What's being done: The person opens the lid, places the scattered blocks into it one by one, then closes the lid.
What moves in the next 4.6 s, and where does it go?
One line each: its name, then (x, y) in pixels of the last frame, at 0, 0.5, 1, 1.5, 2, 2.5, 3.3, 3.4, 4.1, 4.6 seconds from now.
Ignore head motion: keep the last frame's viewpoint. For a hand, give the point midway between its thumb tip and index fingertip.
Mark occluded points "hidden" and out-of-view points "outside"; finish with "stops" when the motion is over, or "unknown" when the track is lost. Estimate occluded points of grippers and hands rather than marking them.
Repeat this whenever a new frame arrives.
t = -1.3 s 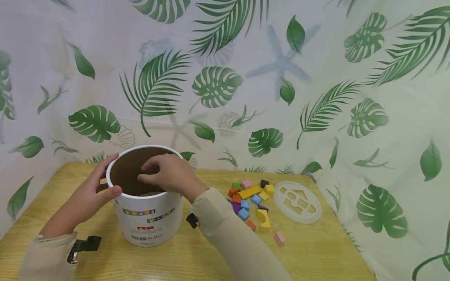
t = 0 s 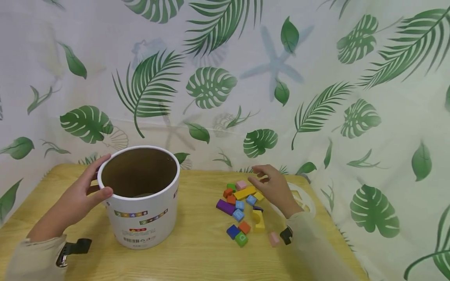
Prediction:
light blue cube block: (252, 200) (252, 200) (252, 200) (252, 199) (252, 199) (251, 199) (255, 187) (254, 184) (235, 171) (218, 165)
right hand: (254, 171) (269, 188) (264, 196) (259, 198) (258, 197) (258, 198) (262, 187) (260, 184) (244, 171) (229, 165)

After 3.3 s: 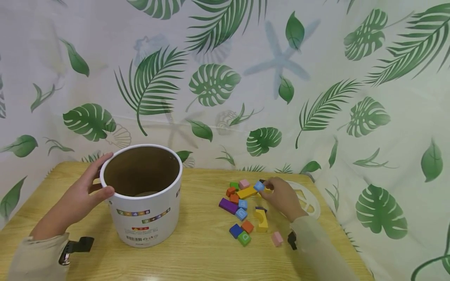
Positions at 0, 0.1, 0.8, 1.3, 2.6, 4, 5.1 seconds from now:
light blue cube block: (259, 187) (258, 183) (240, 170) (222, 164) (150, 158) hidden hidden
right hand: (265, 186) (263, 183) (247, 170) (232, 163) (168, 157) (151, 171) (165, 167)

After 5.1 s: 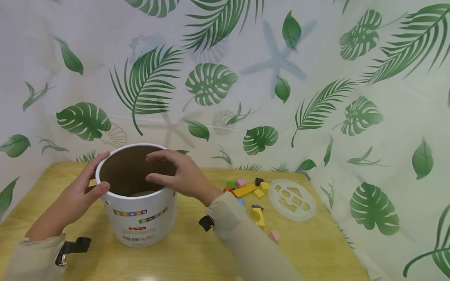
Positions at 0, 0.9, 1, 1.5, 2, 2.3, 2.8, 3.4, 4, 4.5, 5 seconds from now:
light blue cube block: (241, 201) (241, 201) (241, 201) (240, 202) (240, 203) (243, 200) (248, 191) (249, 184) (241, 174) (218, 163) (174, 159)
right hand: (162, 167) (250, 184) (251, 189) (247, 198) (248, 199) (251, 196) (256, 190) (257, 182) (250, 173) (229, 163) (192, 159)

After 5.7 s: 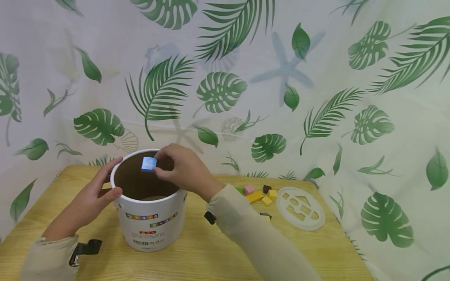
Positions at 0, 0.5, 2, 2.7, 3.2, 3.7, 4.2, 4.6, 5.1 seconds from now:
right hand: (168, 163) (164, 169) (163, 175) (165, 171) (213, 161) (254, 177) (250, 212) (246, 227) (245, 228)

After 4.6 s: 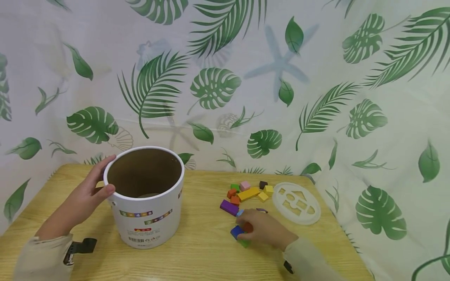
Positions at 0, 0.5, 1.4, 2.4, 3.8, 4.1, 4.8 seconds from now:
dark blue cube block: (237, 232) (237, 231) (242, 216) (239, 193) (159, 163) (146, 166) (141, 178)
right hand: (242, 223) (241, 224) (246, 210) (244, 188) (172, 160) (161, 164) (157, 173)

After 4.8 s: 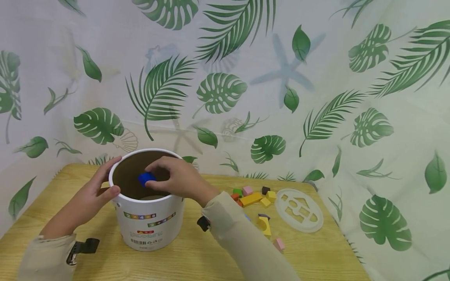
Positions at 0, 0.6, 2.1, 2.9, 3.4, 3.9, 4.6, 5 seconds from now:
right hand: (161, 176) (161, 176) (163, 172) (223, 167) (256, 186) (267, 203) (270, 212) (271, 211)

